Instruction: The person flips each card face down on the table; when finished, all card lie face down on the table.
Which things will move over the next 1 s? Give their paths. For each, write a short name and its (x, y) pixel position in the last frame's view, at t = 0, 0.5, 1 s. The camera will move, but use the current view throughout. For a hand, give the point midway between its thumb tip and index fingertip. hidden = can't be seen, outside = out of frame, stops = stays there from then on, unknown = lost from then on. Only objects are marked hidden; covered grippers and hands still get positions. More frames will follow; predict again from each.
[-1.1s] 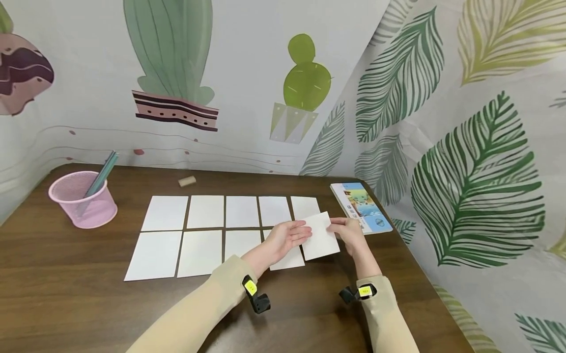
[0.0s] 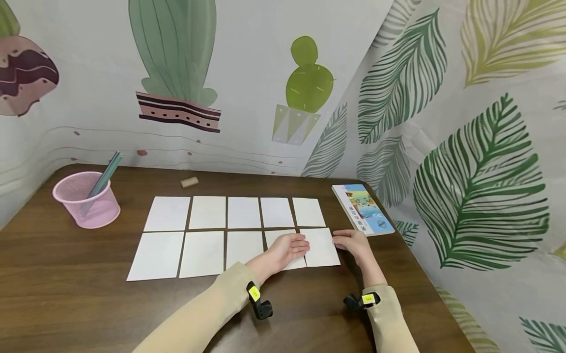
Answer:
left hand: (303, 238) (296, 226) (241, 191)
right hand: (334, 236) (324, 221) (294, 200)

